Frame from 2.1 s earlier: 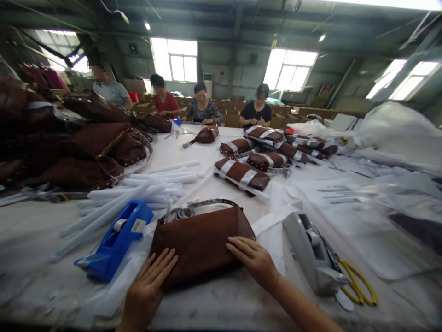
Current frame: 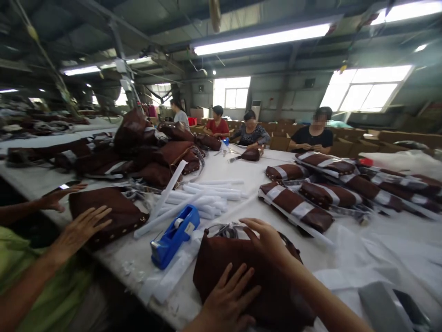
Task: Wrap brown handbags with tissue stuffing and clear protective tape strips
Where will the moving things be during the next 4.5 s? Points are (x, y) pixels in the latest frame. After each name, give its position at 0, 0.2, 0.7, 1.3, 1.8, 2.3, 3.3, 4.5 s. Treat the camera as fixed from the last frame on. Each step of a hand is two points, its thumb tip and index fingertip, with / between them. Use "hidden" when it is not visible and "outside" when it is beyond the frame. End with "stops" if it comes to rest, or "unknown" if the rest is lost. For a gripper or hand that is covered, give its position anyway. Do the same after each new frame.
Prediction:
brown leather handbag: (249, 277) (237, 263) (246, 269) (244, 268) (246, 268) (246, 272) (242, 270) (240, 249)
white rolled tissue stick: hidden hidden (199, 190) outside (275, 309) (281, 307) (293, 302) (264, 252)
left hand: (254, 319)/(262, 289) (237, 286)/(250, 277) (230, 281)/(246, 269) (235, 287)/(261, 282) (242, 296)/(263, 289) (246, 302)/(265, 295) (243, 300)/(264, 292) (237, 270)/(248, 252)
right hand: (246, 227)/(239, 221) (207, 203)/(200, 197) (235, 193)/(231, 187) outside (306, 320)/(306, 306) (298, 320)/(280, 301) (288, 305)/(282, 292) (310, 290)/(302, 286)

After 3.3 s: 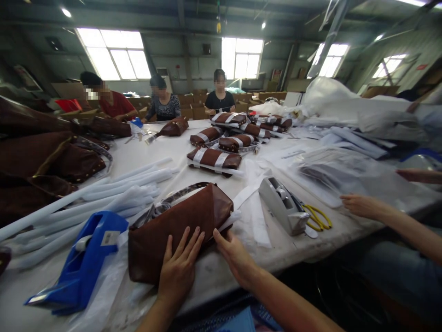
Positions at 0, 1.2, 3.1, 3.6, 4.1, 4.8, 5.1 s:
brown leather handbag: (180, 232) (170, 218) (181, 232) stops
white rolled tissue stick: (224, 224) (193, 205) hidden hidden hidden hidden hidden
translucent protective strip: hidden (232, 213) hidden hidden (197, 187) (201, 217) (203, 217)
left hand: (191, 253)/(204, 234) (175, 237)/(177, 215) (192, 257)/(200, 246) unknown
right hand: (216, 228)/(215, 223) (234, 209)/(229, 210) (201, 193)/(195, 197) (196, 195)/(197, 197) (196, 188)/(196, 187) (216, 237)/(210, 242) (219, 239)/(214, 243)

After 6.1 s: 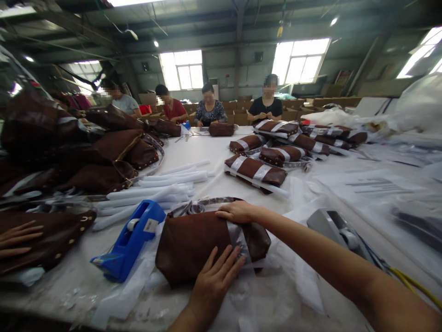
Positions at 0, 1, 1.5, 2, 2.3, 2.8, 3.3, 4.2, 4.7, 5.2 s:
translucent protective strip: (237, 239) (240, 235) (240, 236) (240, 237) (239, 236) (239, 235) (238, 237) (237, 233) (237, 232) (237, 230)
left hand: (230, 272)/(244, 259) (229, 276)/(246, 267) (227, 275)/(246, 267) (228, 274)/(245, 265) (229, 275)/(245, 265) (231, 276)/(245, 265) (231, 281)/(243, 269) (231, 279)/(241, 270) (230, 279)/(241, 269) (231, 276)/(246, 263)
right hand: (216, 215)/(218, 216) (260, 325)/(250, 305) (254, 315)/(250, 314) (274, 318)/(257, 305) (257, 298)/(251, 297) (264, 281)/(254, 277) (260, 278)/(251, 277) (252, 258)/(247, 256) (244, 250)/(251, 257) (244, 245)/(250, 249)

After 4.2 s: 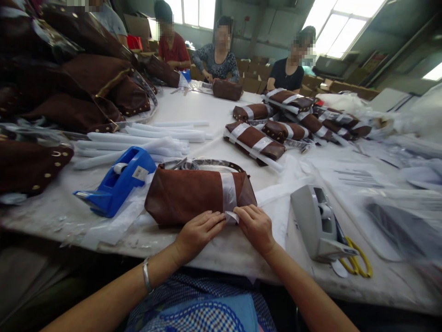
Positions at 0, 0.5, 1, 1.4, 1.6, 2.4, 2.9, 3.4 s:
brown leather handbag: (200, 196) (199, 197) (200, 197) (196, 197) (190, 200) (197, 198) (196, 196) (193, 198)
small piece of clear tape: hidden hidden hidden hidden hidden (349, 266) (349, 265) (236, 213)
left hand: (215, 227)/(226, 221) (215, 226)/(226, 221) (216, 225)/(232, 217) (210, 225)/(232, 216) (208, 226)/(231, 217) (207, 227)/(230, 219) (209, 226)/(232, 217) (214, 225)/(228, 217)
right hand: (238, 214)/(233, 212) (232, 207)/(236, 213) (232, 203)/(237, 207) (290, 210)/(295, 198) (352, 233)/(348, 230) (381, 272)/(361, 266) (365, 285)/(346, 270) (237, 215)/(243, 215)

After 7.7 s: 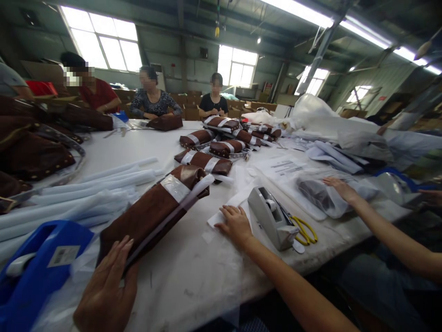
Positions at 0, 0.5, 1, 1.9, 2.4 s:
brown leather handbag: (152, 214) (151, 214) (148, 213) (132, 204) (143, 202)
white rolled tissue stick: (169, 219) (166, 217) (165, 213) (140, 203) (154, 203)
translucent protective strip: (175, 187) (171, 186) (168, 184) (149, 174) (162, 176)
translucent protective strip: (213, 233) (191, 256) (171, 294) (176, 262) (178, 291)
left hand: (134, 261)/(126, 242) (131, 260)/(121, 241) (128, 260)/(118, 241) (105, 252)/(88, 235) (115, 254)/(107, 235)
right hand: (218, 222)/(218, 214) (199, 261)/(193, 261) (184, 276)/(180, 251) (169, 188)/(169, 174) (156, 276)/(154, 249)

